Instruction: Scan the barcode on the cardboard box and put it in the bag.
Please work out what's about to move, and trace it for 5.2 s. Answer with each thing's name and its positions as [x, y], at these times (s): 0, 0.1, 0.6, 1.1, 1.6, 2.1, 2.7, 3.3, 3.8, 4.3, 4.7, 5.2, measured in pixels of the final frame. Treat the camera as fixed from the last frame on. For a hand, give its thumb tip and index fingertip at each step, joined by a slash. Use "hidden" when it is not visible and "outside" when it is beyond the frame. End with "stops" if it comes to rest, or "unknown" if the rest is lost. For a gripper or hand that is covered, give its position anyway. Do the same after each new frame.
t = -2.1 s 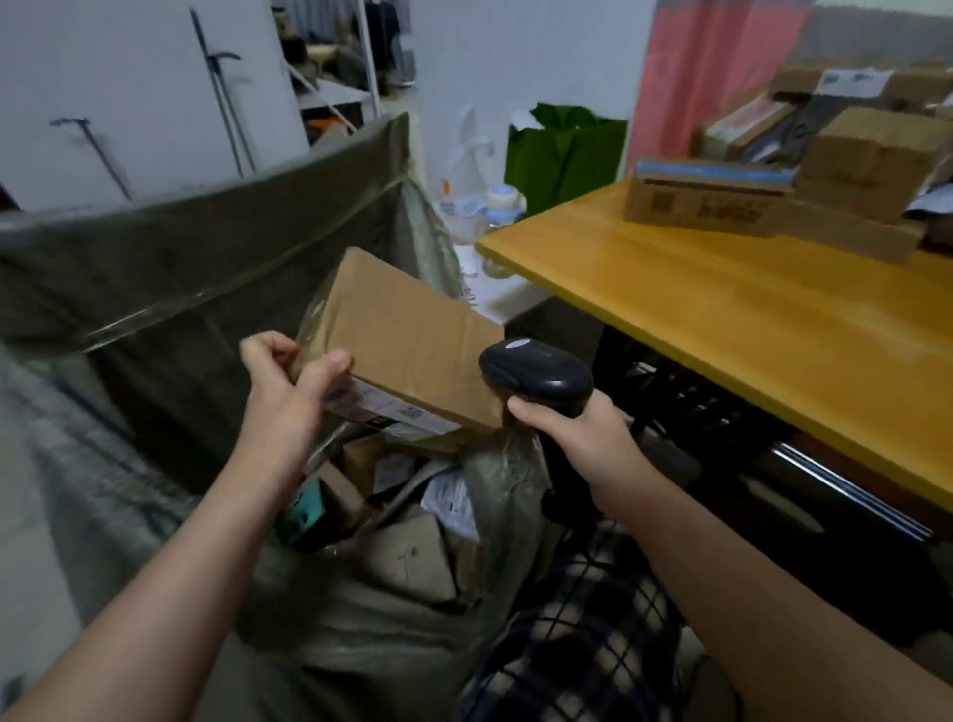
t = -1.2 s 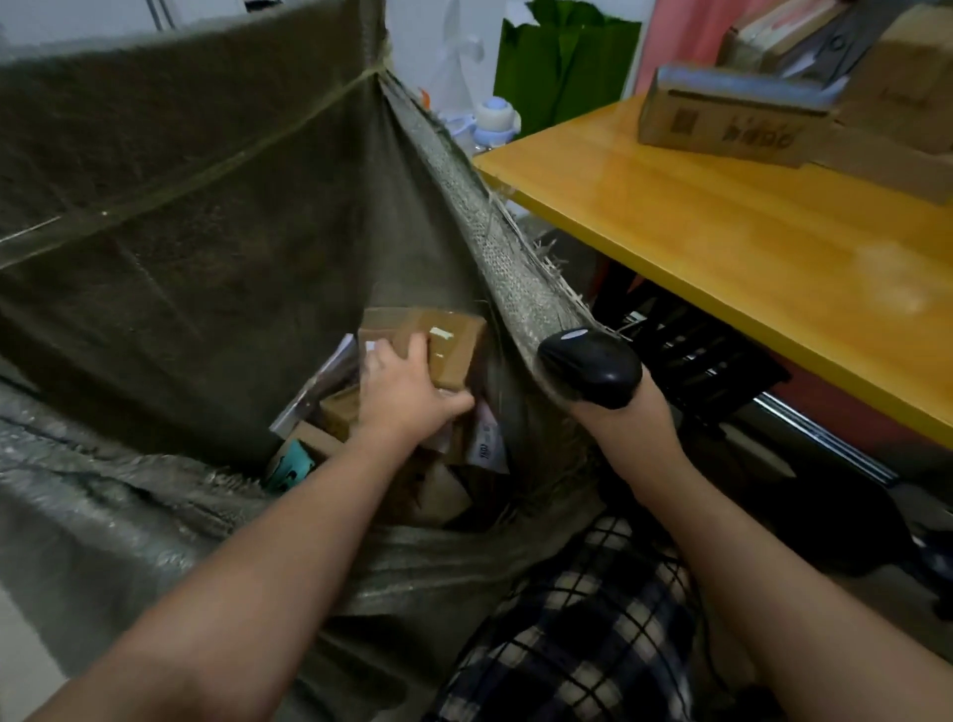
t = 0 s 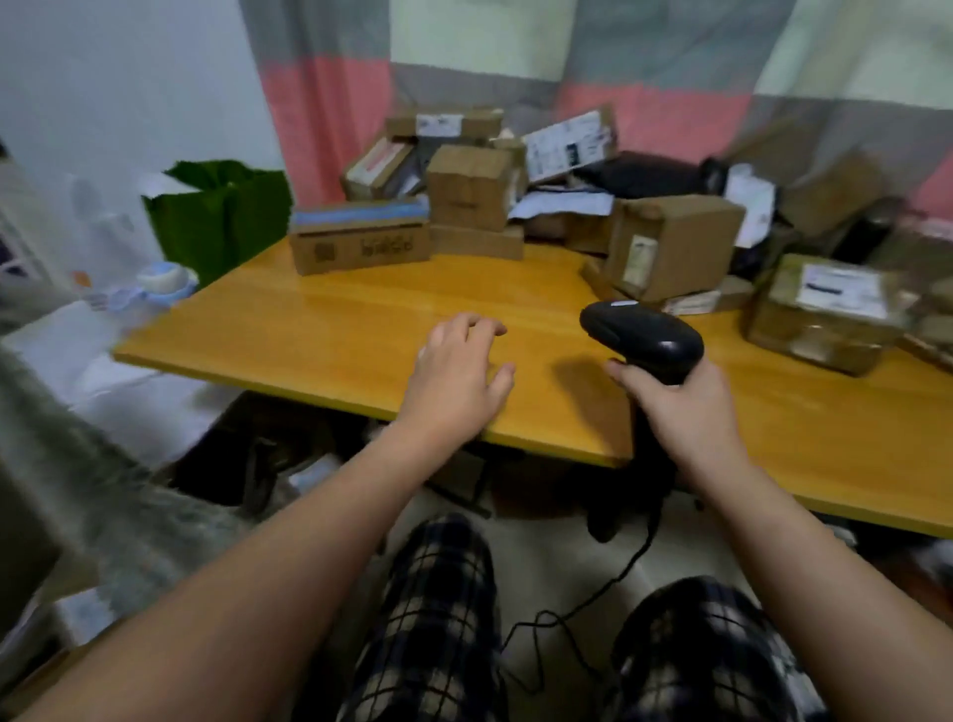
black handheld barcode scanner: [646, 357] [709, 344] [794, 290] [732, 291] [657, 290] [659, 296] [674, 334] [657, 337] [627, 319] [301, 471] [202, 535] [203, 529]
small cardboard box with white label and sticker: [670, 246] [670, 246] [690, 235] [593, 271] [572, 298] [561, 248] [586, 269] [586, 269] [549, 256] [76, 512] outside [9, 639]
large gray-green woven sack: [82, 536] [82, 536] [82, 536] [82, 536] [82, 536] [82, 536] [82, 536] [82, 536] [82, 536] [82, 536] [82, 536] outside
left hand: [510, 354]/[501, 321] [562, 333]/[551, 303] [692, 240]/[653, 182] [571, 340]/[566, 249] [554, 282]/[537, 294] [539, 256]/[531, 226] [559, 240]/[569, 233] [562, 247]/[566, 235] [544, 273]/[505, 222] [100, 578]/outside outside [25, 660]/outside
right hand: [604, 360]/[629, 329] [665, 332]/[688, 312] [753, 266]/[763, 273] [701, 269]/[709, 269] [624, 263]/[631, 260] [621, 289]/[627, 282] [640, 341]/[648, 340] [623, 343]/[631, 345] [589, 333]/[602, 332] [275, 514]/[286, 492] [150, 602]/[183, 537] [163, 604]/[191, 543]

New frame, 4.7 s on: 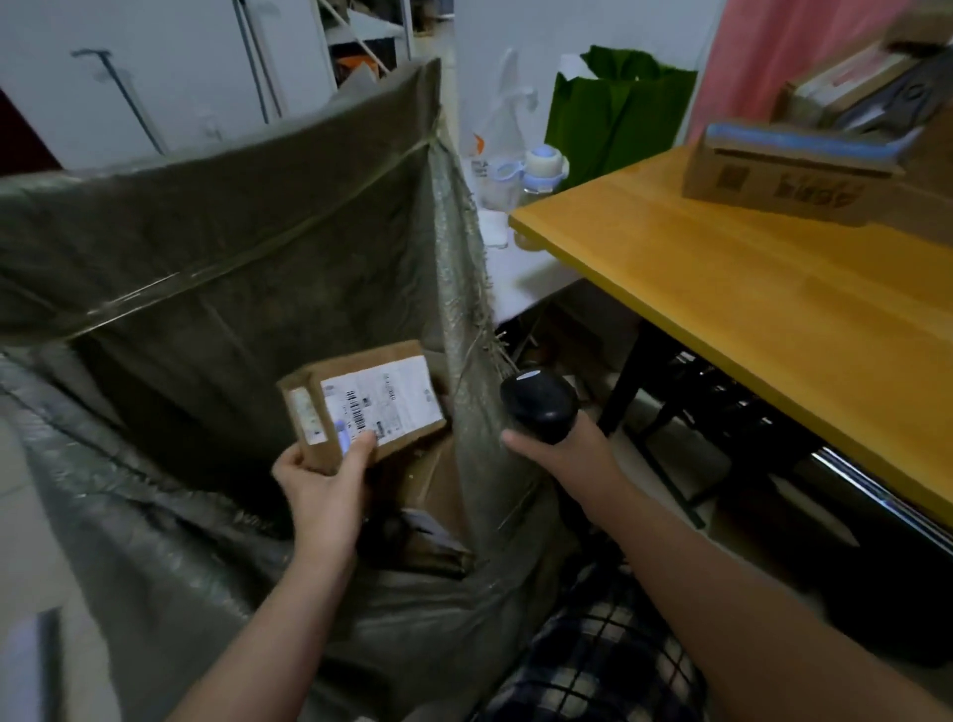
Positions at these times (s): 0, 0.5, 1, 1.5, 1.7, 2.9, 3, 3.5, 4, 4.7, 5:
black handheld barcode scanner: [542, 408] [532, 400] [675, 356] [655, 371] [636, 369] outside outside outside outside outside outside
small cardboard box with white label and sticker: [365, 405] [412, 405] [463, 398] [527, 428] [454, 465] stops
large gray-green woven sack: [268, 409] [273, 391] [319, 412] [328, 401] [325, 392] hidden hidden hidden hidden hidden hidden
left hand: [371, 430]/[314, 436] [414, 425]/[370, 432] [471, 445]/[414, 397] [510, 409]/[472, 432] [491, 392]/[471, 391] outside outside outside outside [948, 334]/[867, 342] outside/[937, 276]
right hand: [498, 439]/[522, 399] [492, 442]/[514, 405] [626, 401]/[635, 368] [609, 418]/[622, 393] [600, 403]/[625, 366] outside outside outside outside outside outside

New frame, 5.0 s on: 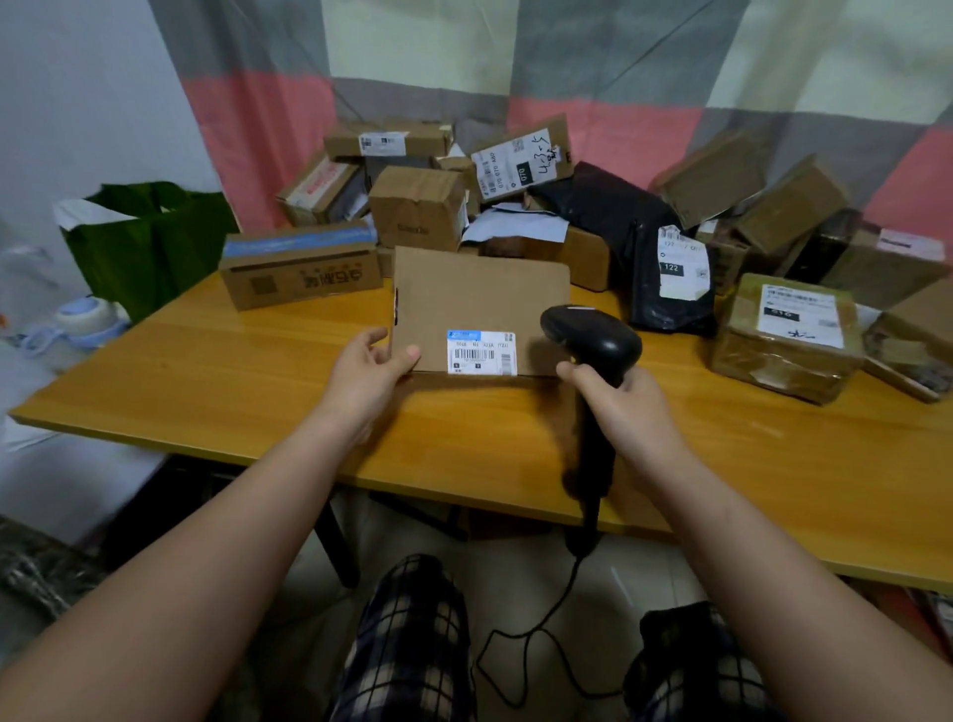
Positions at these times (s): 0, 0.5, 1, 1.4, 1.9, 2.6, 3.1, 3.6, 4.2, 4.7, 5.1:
black handheld barcode scanner: [594, 372] [575, 393] [529, 398] [207, 566] outside [30, 663] [369, 451] [776, 349] [781, 300] [685, 307] [635, 342]
flat cardboard box with blue-and-white label: [479, 313] [482, 291] [433, 295] [16, 537] outside outside outside stops
black plastic mailer with 122 label: [673, 277] [673, 277] [673, 277] [673, 277] [673, 277] [673, 277] [673, 277] [673, 277] [654, 284] [523, 315] [507, 325]
yellow-taped box with 010 label: [788, 336] [788, 336] [788, 336] [788, 336] [788, 336] [788, 336] [788, 336] [788, 336] [788, 336] [676, 353] [719, 354]
left hand: [416, 350]/[389, 329] [428, 334]/[402, 320] [373, 355]/[343, 333] outside outside outside [256, 483]/[243, 451] [624, 347]/[610, 322] [653, 283]/[639, 279] [501, 330]/[503, 330] [466, 350]/[470, 340]
right hand: [560, 360]/[566, 379] [543, 398]/[561, 430] [492, 409]/[509, 436] [186, 618]/[222, 629] outside [6, 711]/[40, 705] [340, 470]/[357, 494] [732, 340]/[734, 363] [755, 308]/[774, 325] [652, 317]/[670, 334] [599, 328]/[607, 323]

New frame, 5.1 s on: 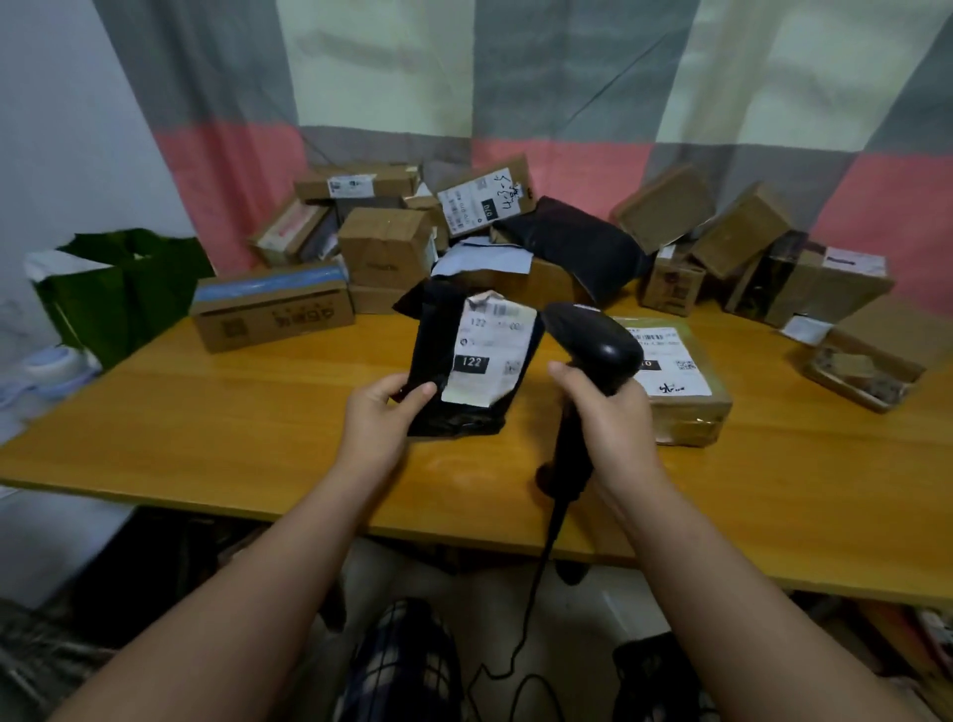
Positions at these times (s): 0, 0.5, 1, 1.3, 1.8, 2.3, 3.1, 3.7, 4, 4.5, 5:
black handheld barcode scanner: [585, 372] [543, 308] [505, 384] [505, 387] [492, 396] [489, 401] outside [48, 669] [252, 539] [668, 428] [718, 392]
black plastic mailer with 122 label: [474, 357] [441, 340] [414, 351] [415, 351] [411, 354] [409, 352] outside hidden hidden hidden hidden
left hand: [430, 386]/[434, 375] [428, 298]/[397, 275] [395, 298]/[389, 278] [395, 298]/[385, 275] [387, 299]/[351, 242] [380, 303]/[337, 231] outside outside [137, 574]/[136, 548] [557, 419]/[551, 395] [608, 371]/[594, 369]
right hand: [550, 361]/[558, 355] [494, 326]/[505, 318] [472, 385]/[492, 416] [468, 385]/[482, 414] [455, 402]/[484, 436] [453, 409]/[483, 448] outside [10, 713]/[33, 696] [214, 560]/[244, 575] [630, 410]/[643, 425] [685, 367]/[691, 377]

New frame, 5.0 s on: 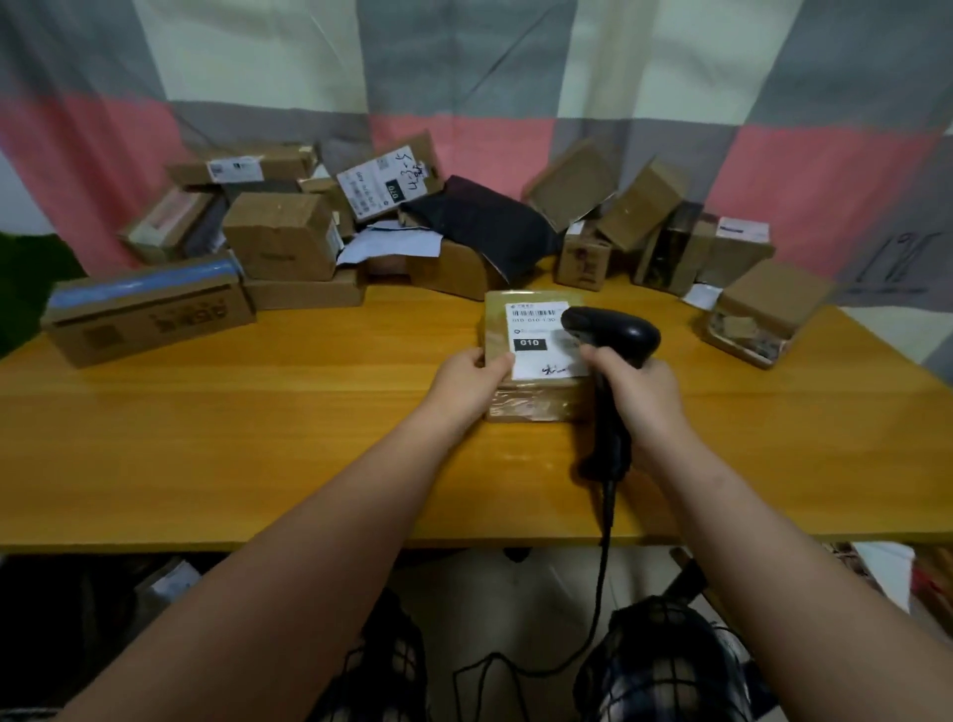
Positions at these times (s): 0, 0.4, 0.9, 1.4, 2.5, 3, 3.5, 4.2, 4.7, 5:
black handheld barcode scanner: [612, 365] [516, 358] [479, 363] [483, 361] outside outside outside outside [87, 652] [314, 434]
yellow-taped box with 010 label: [536, 354] [413, 321] [363, 330] [367, 328] outside hidden hidden outside outside hidden
left hand: [513, 352]/[502, 350] [403, 360]/[351, 315] [373, 375]/[326, 331] [373, 375]/[326, 332] outside unknown
right hand: [581, 342]/[587, 352] [478, 346]/[490, 360] [439, 362]/[458, 392] [446, 363]/[458, 390] outside outside outside outside [31, 708]/[80, 672] [277, 460]/[308, 476]

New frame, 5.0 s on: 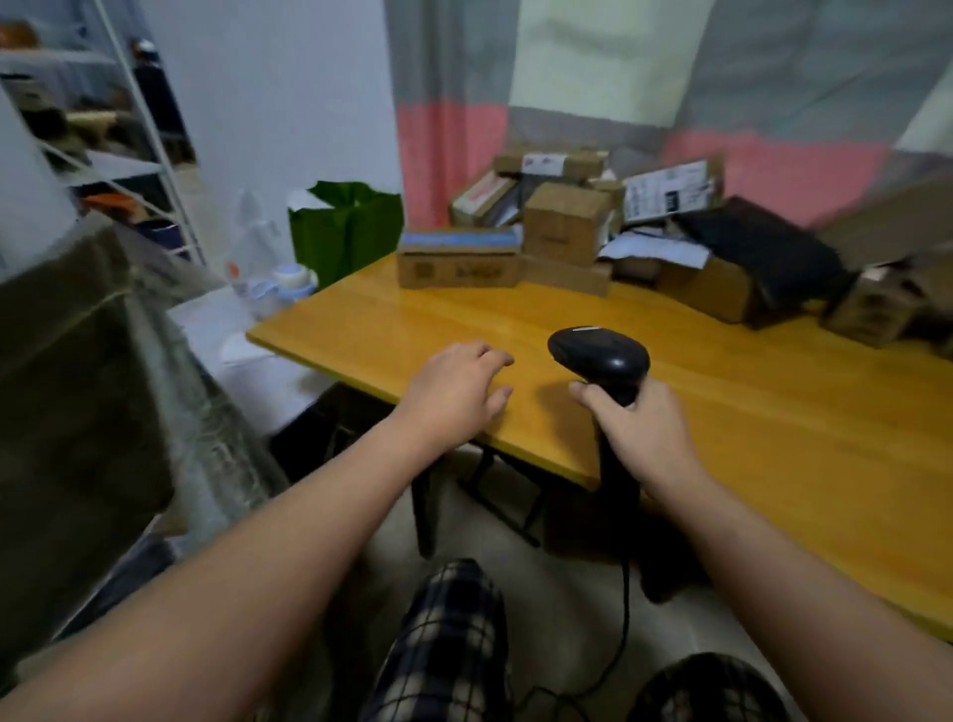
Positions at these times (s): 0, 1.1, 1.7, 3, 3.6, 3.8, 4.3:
black handheld barcode scanner: [605, 372] [571, 292] [652, 313] [697, 305] [646, 311] [628, 329] [625, 331]
long cardboard box with blue tape: [459, 259] [469, 306] [529, 311] [578, 305] [545, 289] stops
left hand: [512, 380]/[511, 349] [489, 310]/[471, 272] [457, 274]/[446, 286] [539, 320]/[504, 285] [525, 286]/[492, 258] [518, 296]/[481, 272] [518, 297]/[481, 271]
right hand: [570, 382]/[589, 402] [547, 280]/[551, 289] [627, 288]/[629, 294] [661, 299]/[674, 286] [609, 300]/[610, 326] [594, 330]/[601, 366] [592, 332]/[596, 354]

